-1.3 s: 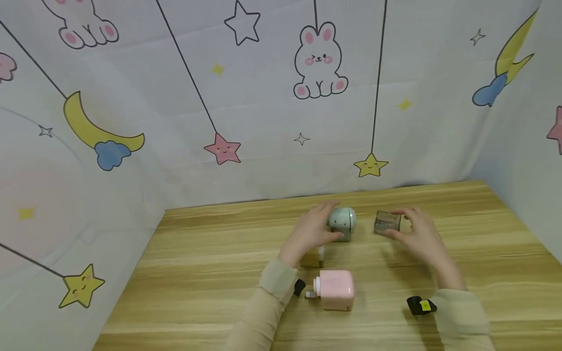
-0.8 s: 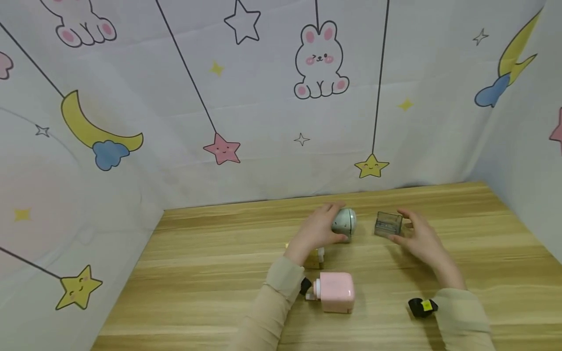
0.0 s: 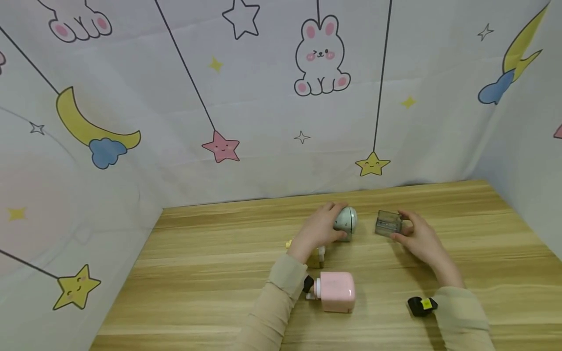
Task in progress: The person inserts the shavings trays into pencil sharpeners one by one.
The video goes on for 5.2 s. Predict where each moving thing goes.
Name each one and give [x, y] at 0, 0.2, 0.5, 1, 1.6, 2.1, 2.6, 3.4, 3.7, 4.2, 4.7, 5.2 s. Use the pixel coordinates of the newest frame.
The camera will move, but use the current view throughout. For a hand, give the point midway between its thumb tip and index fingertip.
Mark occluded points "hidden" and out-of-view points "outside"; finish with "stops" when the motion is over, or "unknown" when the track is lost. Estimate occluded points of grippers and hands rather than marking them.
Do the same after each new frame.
translucent gray shavings tray: [388, 223] [386, 224] [384, 225] [378, 228] [371, 230] [367, 231] [366, 231] [364, 233] [363, 235] [362, 236] hidden hidden
right hand: [388, 221] [386, 221] [384, 223] [378, 225] [370, 226] [364, 227] [364, 227] [357, 228] [356, 228] [353, 228] [349, 228] [348, 227]

